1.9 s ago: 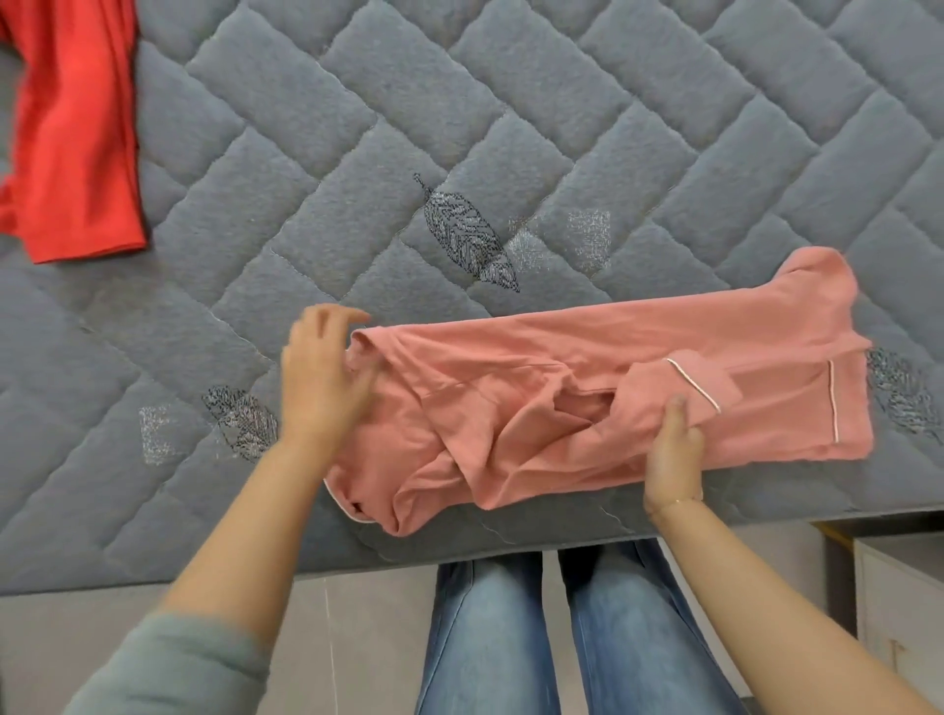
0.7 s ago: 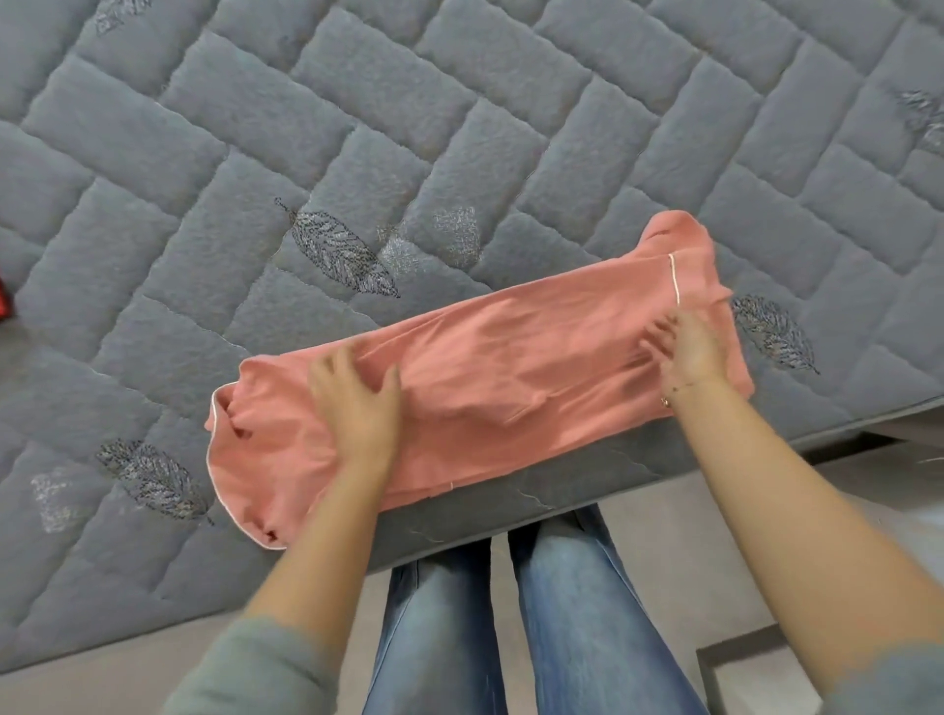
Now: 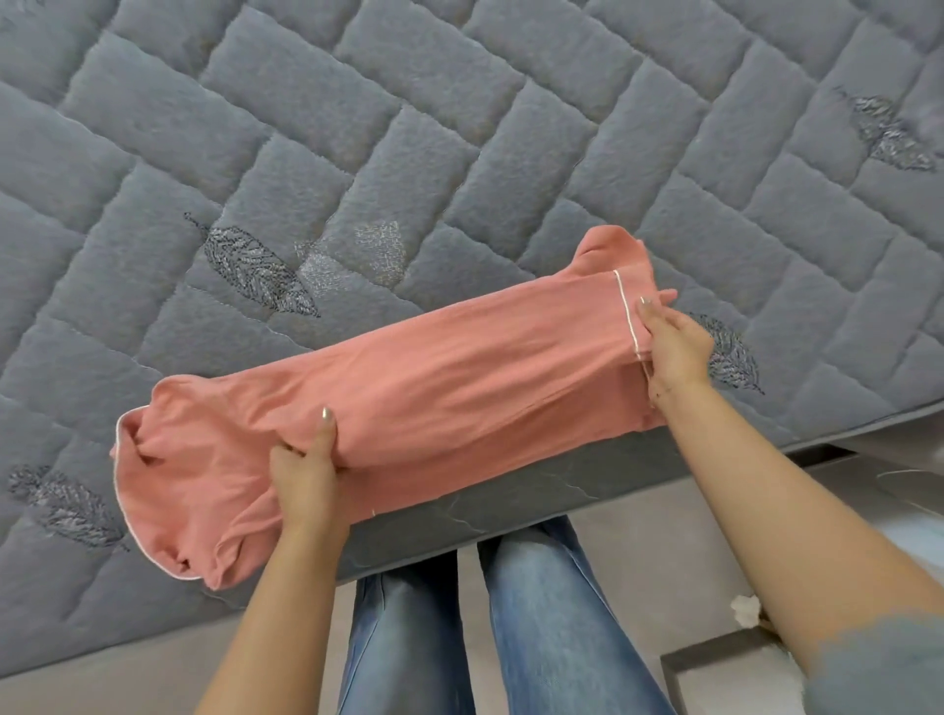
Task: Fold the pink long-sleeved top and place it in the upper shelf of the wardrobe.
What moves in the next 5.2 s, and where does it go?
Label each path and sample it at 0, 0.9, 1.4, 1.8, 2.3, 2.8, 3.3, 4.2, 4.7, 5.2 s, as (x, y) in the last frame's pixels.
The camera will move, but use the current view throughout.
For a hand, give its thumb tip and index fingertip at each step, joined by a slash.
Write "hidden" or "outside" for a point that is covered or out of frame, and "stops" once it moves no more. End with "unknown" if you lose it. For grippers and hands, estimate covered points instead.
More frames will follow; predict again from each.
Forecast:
pink long-sleeved top: (413, 413) (422, 386) (491, 398) (504, 389) (508, 394) (519, 389) (509, 401) (315, 432) (276, 451) (279, 450)
left hand: (325, 410)/(313, 424) (558, 309)/(539, 293) (573, 306)/(573, 297) (602, 292)/(590, 292) (622, 278)/(628, 260) (622, 229)/(624, 223) (651, 292)/(630, 286) (194, 416)/(223, 398) (141, 412)/(119, 383) (178, 463)/(187, 467)
right hand: (635, 304)/(641, 306) (597, 275)/(580, 273) (643, 233)/(645, 252) (651, 296)/(671, 300) (657, 325)/(665, 313) (656, 293)/(663, 301) (657, 334)/(679, 330) (211, 512)/(251, 465) (252, 592)/(189, 524) (240, 543)/(210, 511)

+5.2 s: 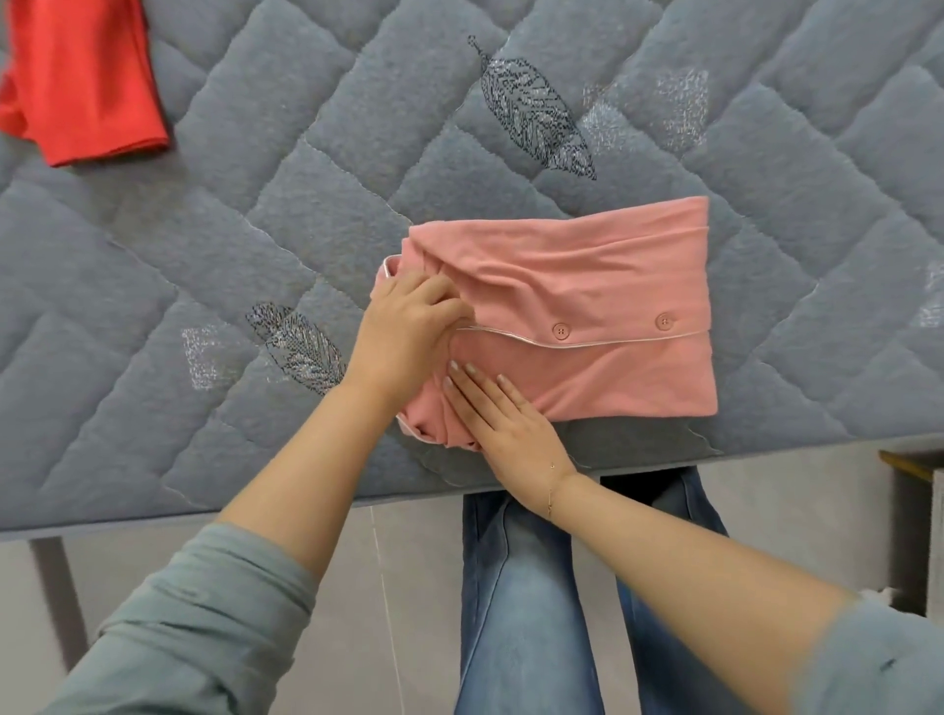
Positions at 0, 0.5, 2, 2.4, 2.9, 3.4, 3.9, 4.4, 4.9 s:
pink long-sleeved top: (553, 317) (550, 319) (681, 302) (617, 287) (631, 286) (680, 326) hidden hidden hidden
left hand: (458, 312)/(460, 319) (443, 307)/(443, 307) (472, 148)/(507, 211) (547, 383)/(538, 394) (534, 286)/(513, 288) (569, 289)/(550, 284) unknown
right hand: (486, 414)/(455, 377) (488, 420)/(456, 377) (796, 153)/(736, 143) (683, 339)/(681, 327) (706, 204)/(678, 217) (783, 119)/(672, 185) unknown

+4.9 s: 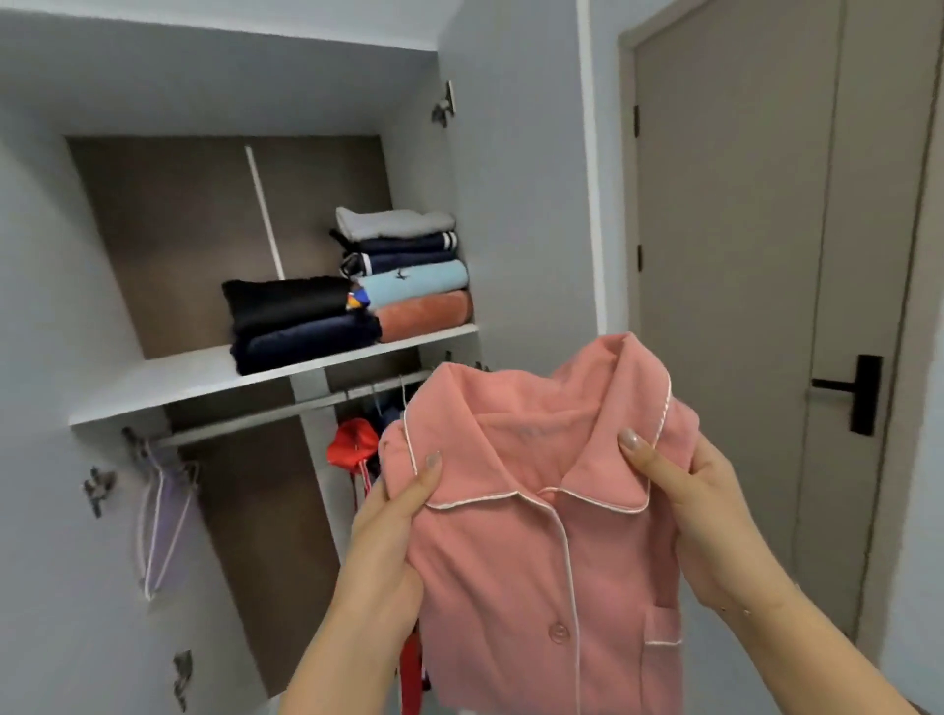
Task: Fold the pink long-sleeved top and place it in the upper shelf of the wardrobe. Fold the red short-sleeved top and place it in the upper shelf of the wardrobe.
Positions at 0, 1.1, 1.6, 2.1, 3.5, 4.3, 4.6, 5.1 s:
pink long-sleeved top: (546, 531) (298, 259) (285, 276) (281, 271) (244, 286) hidden hidden hidden
left hand: (455, 465)/(444, 450) (241, 206)/(221, 209) (266, 274)/(270, 277) (251, 279)/(257, 277) (310, 320)/(319, 312) outside unknown
right hand: (631, 443)/(618, 411) (303, 199)/(320, 197) (297, 273)/(290, 265) (335, 259)/(298, 248) (399, 356)/(382, 345) outside unknown

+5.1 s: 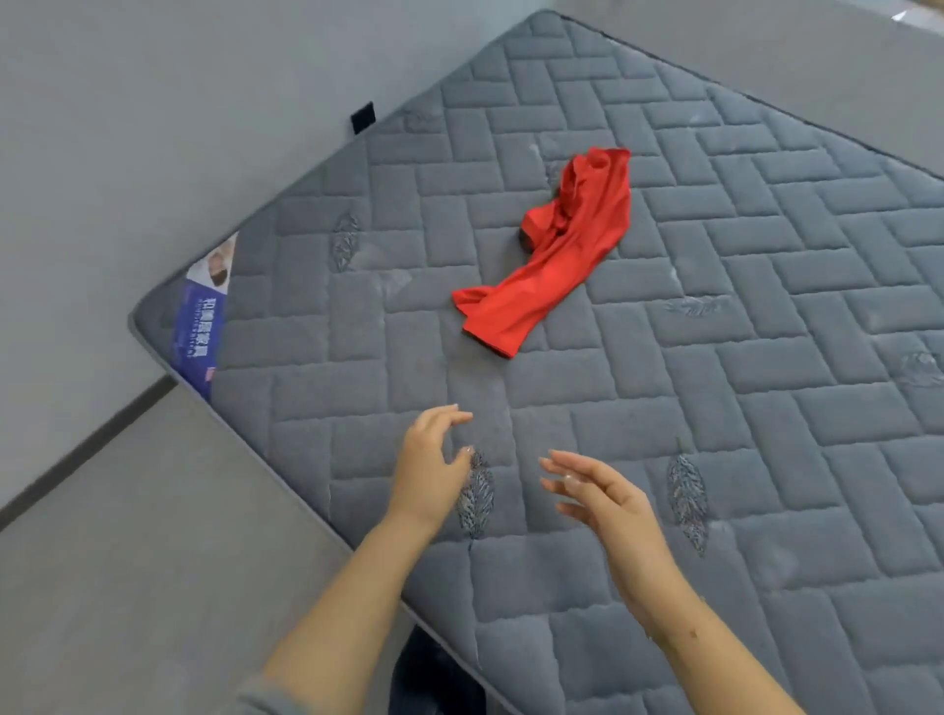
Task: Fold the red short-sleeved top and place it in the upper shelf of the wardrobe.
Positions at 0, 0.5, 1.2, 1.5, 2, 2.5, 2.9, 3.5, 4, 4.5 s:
red short-sleeved polo top: (568, 248) (568, 248) (570, 303) (588, 380) (691, 599) (687, 618) (687, 627) (621, 656) (604, 650) (598, 645)
left hand: (466, 451)/(469, 418) (446, 404)/(445, 379) (444, 409)/(443, 386) (505, 473)/(495, 446) (703, 641)/(692, 637) (659, 566)/(617, 551) (626, 598)/(625, 619) (567, 575)/(548, 563) (471, 591)/(470, 604) (486, 583)/(481, 583)
right hand: (566, 480)/(547, 458) (500, 325)/(539, 319) (558, 383)/(559, 360) (611, 517)/(606, 486) outside (682, 558)/(699, 522) (703, 596)/(694, 597) (618, 553)/(628, 546) (674, 625)/(695, 601) (643, 592)/(670, 585)

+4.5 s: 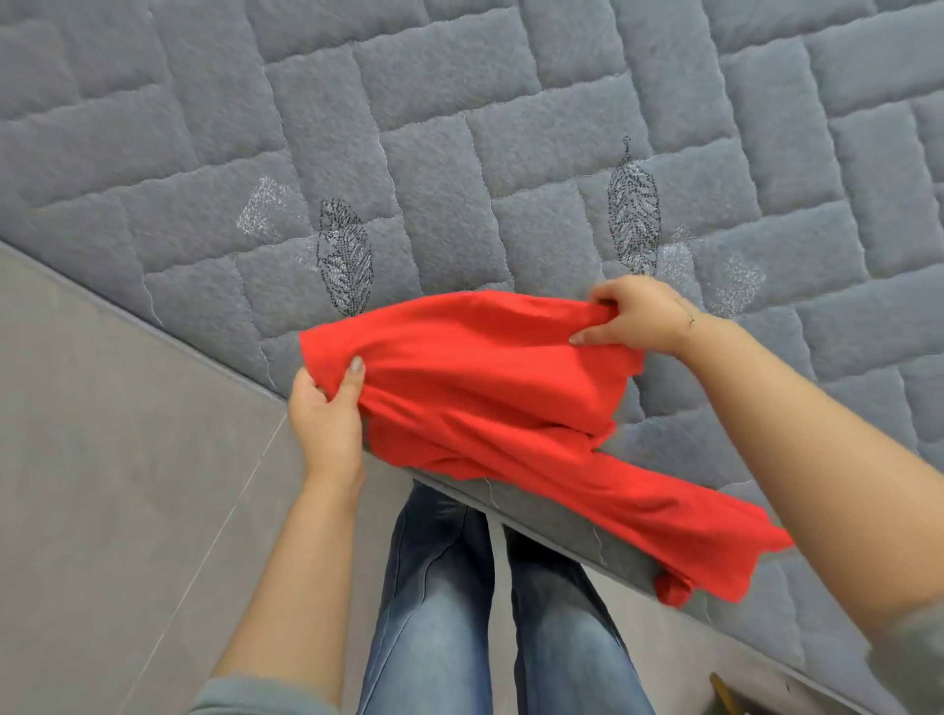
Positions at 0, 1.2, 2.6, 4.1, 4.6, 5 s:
red short-sleeved polo top: (509, 405) (491, 431) hidden hidden hidden hidden
left hand: (358, 360)/(344, 360) (360, 313)/(393, 313) unknown
right hand: (567, 339)/(600, 325) (522, 329)/(505, 344) unknown

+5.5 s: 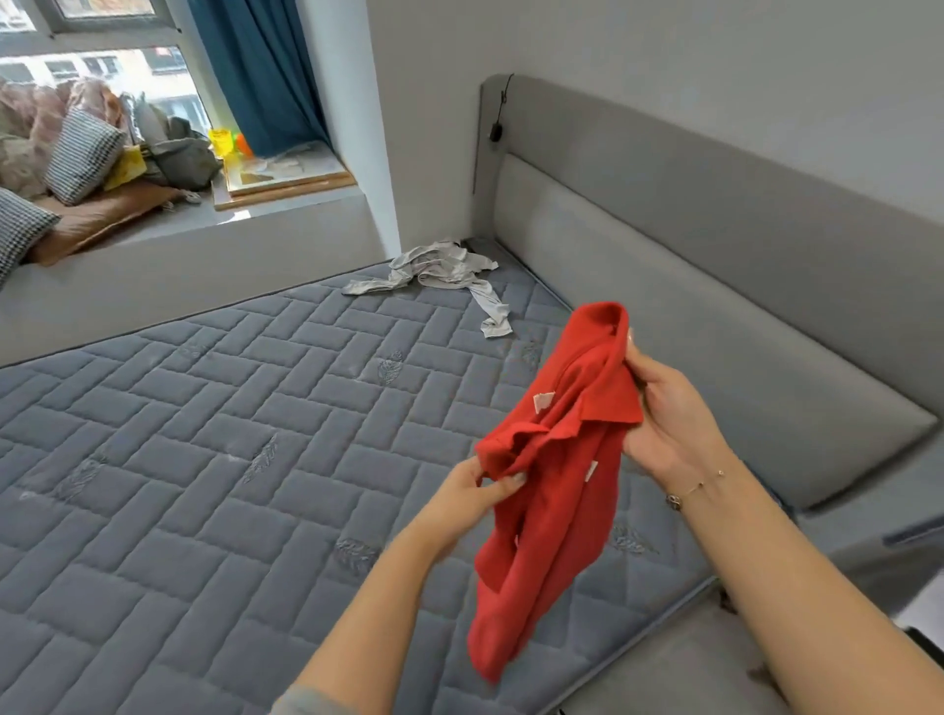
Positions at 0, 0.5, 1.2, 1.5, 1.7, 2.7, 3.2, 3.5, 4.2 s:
red short-sleeved polo top: (558, 494) (594, 392) (503, 424) (441, 566) (432, 592) (445, 579) (463, 588) (462, 581) (443, 564)
left hand: (521, 481)/(527, 460) (512, 317)/(499, 322) (409, 453)/(420, 442) (307, 660)/(315, 649) (279, 688)/(283, 689) outside outside outside outside
right hand: (614, 334)/(584, 339) (665, 270)/(664, 298) (545, 484)/(552, 482) outside/(411, 699) outside (531, 558)/(528, 558) (579, 541)/(581, 542) (580, 517)/(577, 518) (500, 611)/(480, 595)

